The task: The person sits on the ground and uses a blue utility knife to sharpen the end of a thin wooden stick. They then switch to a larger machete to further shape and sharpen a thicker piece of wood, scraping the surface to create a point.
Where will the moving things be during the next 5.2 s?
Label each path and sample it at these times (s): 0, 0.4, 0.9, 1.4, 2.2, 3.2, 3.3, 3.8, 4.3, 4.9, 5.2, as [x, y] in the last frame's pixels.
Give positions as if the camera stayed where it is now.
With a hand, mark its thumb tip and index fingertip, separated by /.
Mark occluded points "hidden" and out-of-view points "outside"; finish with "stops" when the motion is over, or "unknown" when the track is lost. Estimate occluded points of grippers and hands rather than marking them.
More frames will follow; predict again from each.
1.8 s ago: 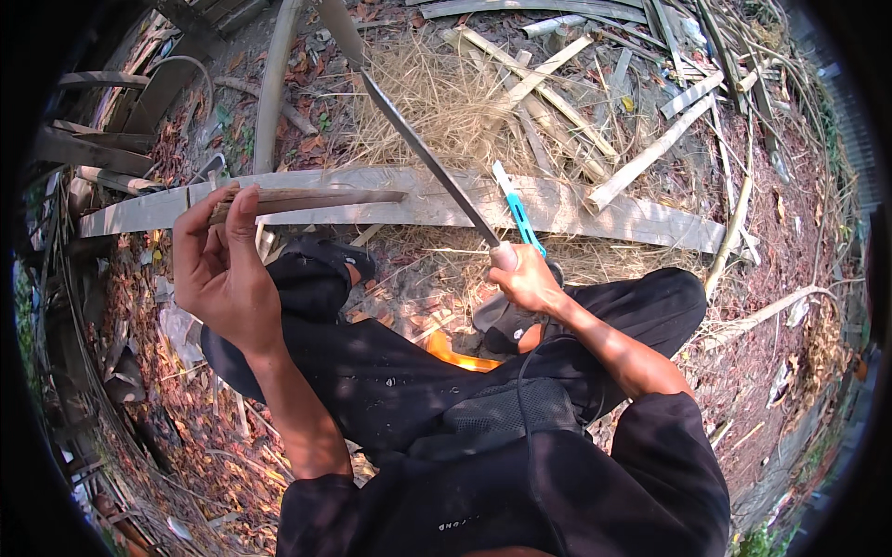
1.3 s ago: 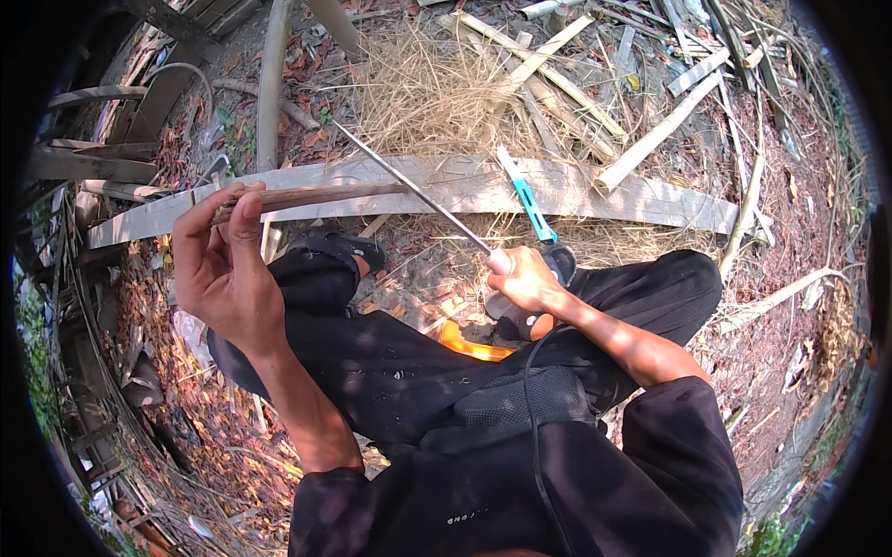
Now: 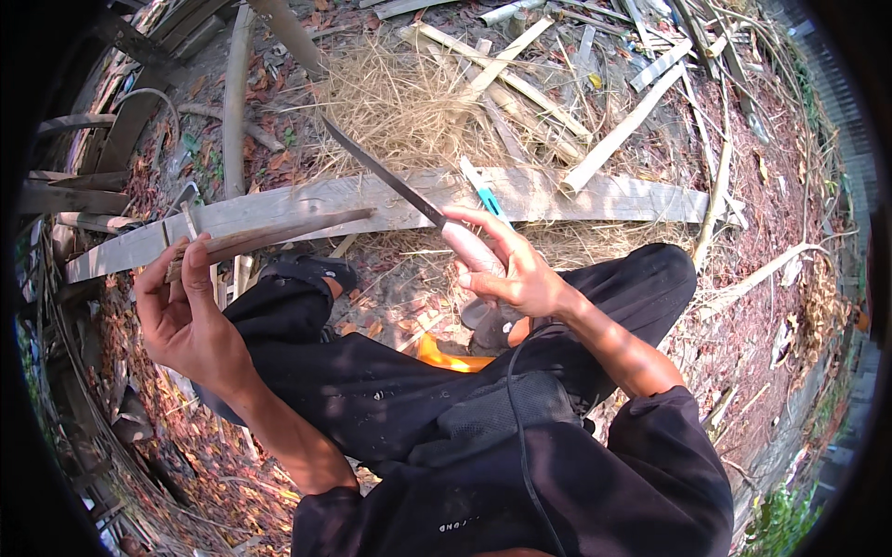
tapered wooden stick: [273, 234] [271, 232] [262, 236] [267, 250] [269, 258] [277, 254] [274, 249] [285, 248] [270, 248] [286, 260] [279, 261]
machete with wooden handle: [411, 198] [505, 81] [507, 97] stops
blue utility knife: [488, 198] [488, 198] [495, 202] [341, 250] [342, 240] [373, 228] [358, 232] [394, 224] [379, 222] [382, 231] [375, 226]
left hand: [188, 249]/[176, 242] [193, 245]/[181, 238] [202, 247]/[190, 238] [218, 266]/[213, 250] [243, 277]/[232, 263] [226, 275]/[224, 259] [221, 273]/[218, 259] [231, 270]/[227, 252] [208, 275]/[206, 261] [235, 313]/[230, 296] [230, 299]/[224, 287]
right hand: [465, 276]/[454, 205] [521, 139]/[521, 112] [502, 222]/[520, 209] [381, 275]/[389, 264] [375, 284]/[389, 278] [388, 249]/[400, 246] [381, 255]/[393, 249] [403, 241]/[415, 236] [398, 240]/[408, 239] [398, 257]/[411, 253] [392, 248]/[403, 244]

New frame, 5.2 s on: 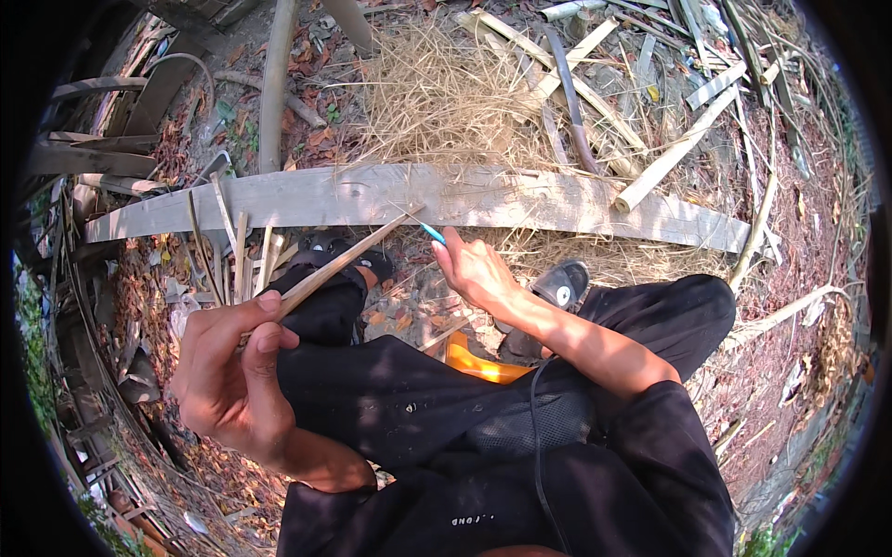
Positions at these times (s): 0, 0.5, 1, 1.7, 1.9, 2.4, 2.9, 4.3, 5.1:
tapered wooden stick: [326, 273] [331, 299] [335, 323] [344, 331] [347, 322] [319, 332] [290, 332] [298, 328] [304, 323]
blue utility knife: [433, 234] [427, 237] [435, 239] [429, 256] [437, 221] [431, 230] [431, 222] [427, 226] [443, 223]
left hand: [264, 315]/[257, 299] [298, 332]/[284, 322] [329, 388]/[308, 377] [332, 405]/[318, 395] [324, 406]/[313, 392] [302, 398]/[286, 377] [281, 349]/[264, 335] [264, 346]/[262, 337] [264, 350]/[260, 337]
right hand: [437, 249]/[448, 244] [432, 249]/[445, 243] [440, 254]/[453, 253] [441, 256]/[455, 251] [441, 230]/[460, 229] [436, 244]/[452, 239] [432, 238]/[440, 235] [434, 244]/[445, 241] [447, 238]/[459, 240]

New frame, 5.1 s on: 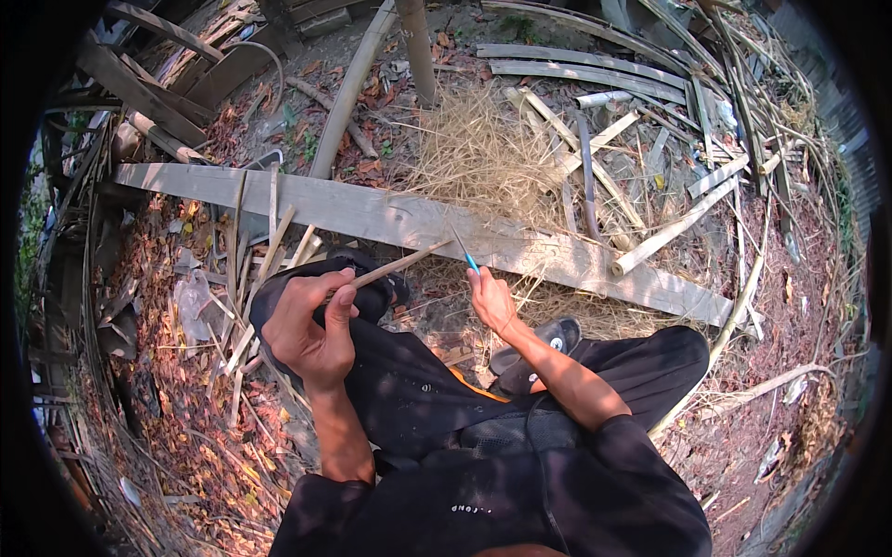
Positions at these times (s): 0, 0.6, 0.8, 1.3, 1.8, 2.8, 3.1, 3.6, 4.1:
tapered wooden stick: [386, 270] [396, 281] [394, 288] [395, 272] [402, 274] [395, 277] [391, 274] [400, 268] [405, 271]
left hand: [344, 282]/[344, 272] [369, 287]/[364, 286] [372, 294]/[367, 297] [364, 277]/[363, 273] [380, 290]/[373, 285] [370, 288]/[365, 285] [359, 295]/[357, 290] [369, 293]/[360, 291] [383, 302]/[356, 304]

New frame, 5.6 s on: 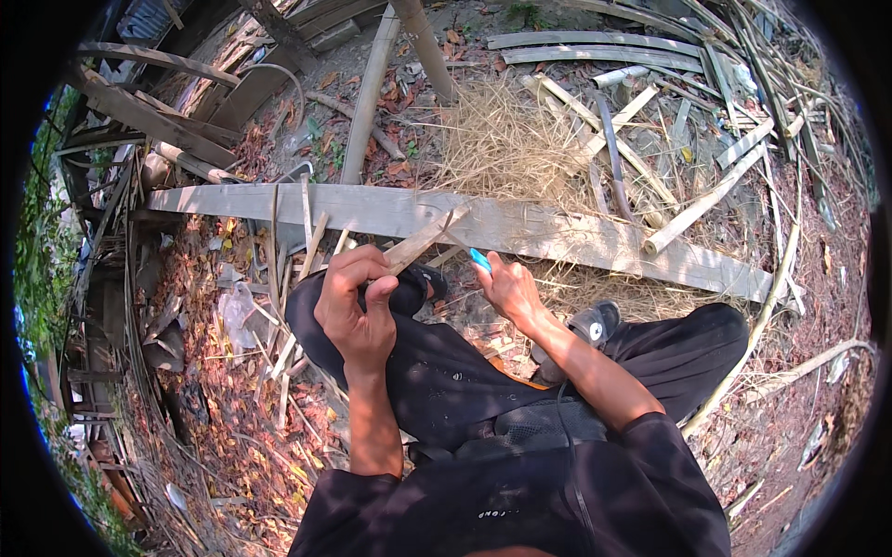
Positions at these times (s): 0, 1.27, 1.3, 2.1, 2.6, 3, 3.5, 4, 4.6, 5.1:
tapered wooden stick: [408, 249] [404, 237] [401, 238] [387, 235] [441, 231] [449, 238] [444, 239] [441, 224] [453, 227] [444, 226]
blue utility knife: [478, 259] [491, 252] [488, 251] [484, 252] [514, 236] [501, 255] [524, 265] [507, 225] [501, 241] [556, 235]
left hand: [387, 275]/[375, 268] [348, 264]/[345, 258] [349, 261]/[345, 255] [366, 237]/[361, 231] [427, 221]/[414, 212] [434, 242]/[424, 229] [414, 237]/[404, 228] [428, 228]/[415, 216] [424, 242]/[421, 232] [401, 235]/[394, 231]
right hand: [484, 267]/[502, 270] [486, 262]/[496, 267] [483, 264]/[493, 267] [486, 265]/[498, 271] [520, 254]/[529, 254] [503, 270]/[516, 274] [527, 289]/[531, 291] [512, 241]/[509, 257] [503, 262]/[508, 269] [557, 241]/[569, 243]

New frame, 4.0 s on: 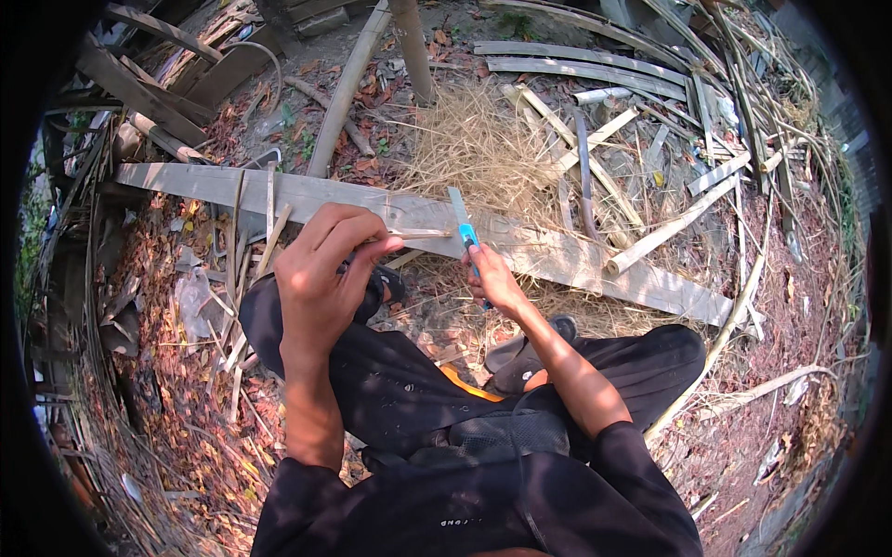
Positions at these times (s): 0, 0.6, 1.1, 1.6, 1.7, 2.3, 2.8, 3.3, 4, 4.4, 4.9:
tapered wooden stick: [401, 234] [414, 237] [404, 235] [402, 225] [398, 223] [364, 214] [351, 222] [361, 225] [360, 220] [358, 218] [367, 222]
machete with wooden handle: [584, 171] [584, 171] [584, 171] [587, 168] [582, 165] [592, 153] [427, 237] [432, 245] [459, 256] [466, 217] [460, 213]
blue utility knife: [467, 234] [461, 249] [516, 245] [530, 256] stops
left hand: [388, 237]/[376, 225] [383, 250]/[380, 241] [360, 241]/[353, 238] [367, 239]/[353, 232] [364, 240]/[349, 234] [348, 231]/[328, 223] [334, 225]/[320, 219] [346, 219]/[329, 216] [337, 217]/[322, 210] [335, 215]/[320, 211] [339, 236]/[329, 235]
right hand: [471, 250]/[467, 265] [460, 270]/[464, 277] [516, 252]/[527, 255] [587, 213]/[594, 208] [581, 217]/[588, 213] [597, 179]/[602, 192] [475, 315]/[484, 311] [492, 310]/[500, 304] [506, 314]/[515, 310] [500, 308]/[502, 297] [492, 309]/[498, 303]

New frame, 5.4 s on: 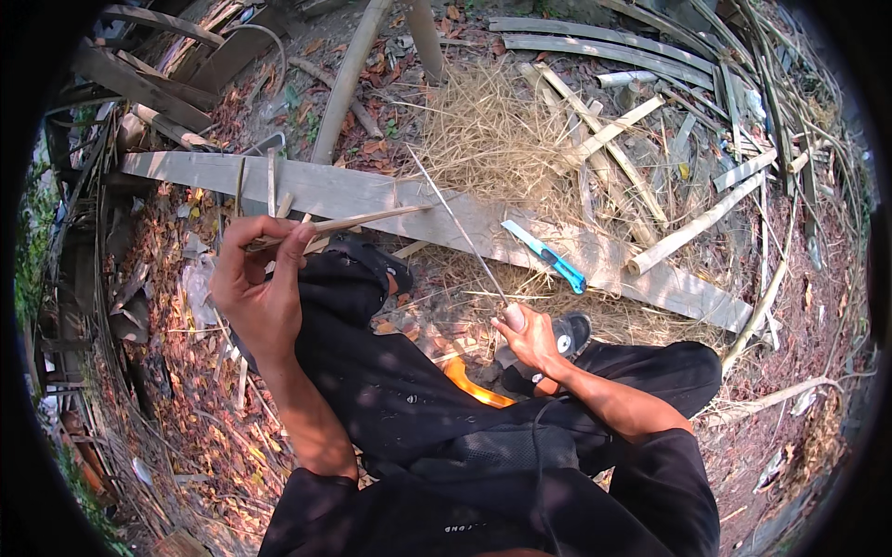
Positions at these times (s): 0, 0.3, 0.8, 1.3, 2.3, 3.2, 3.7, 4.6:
machete with wooden handle: [466, 237] [469, 256] [476, 243] [567, 169] stops
blue utility knife: [546, 255] [546, 255] [546, 255] [545, 250] [619, 249] [622, 269] [679, 242] [657, 232]
pale flat bamboo strip: [612, 130] [612, 130] [612, 130] [612, 130] [612, 130] [612, 130] [612, 130] [642, 113]
left hand: [303, 229]/[283, 226] [312, 224]/[292, 218] [289, 215]/[266, 217] [280, 218]/[258, 182] [203, 330]/[196, 340] [536, 119]/[540, 100] [594, 141]/[587, 129] [607, 146]/[611, 115]
right hand: [501, 322]/[509, 317] [510, 324]/[514, 317] [505, 308]/[521, 306] [567, 271]/[587, 245] [625, 271]/[617, 262] [631, 279]/[638, 278] [685, 267]/[693, 255] [669, 252]/[673, 244]

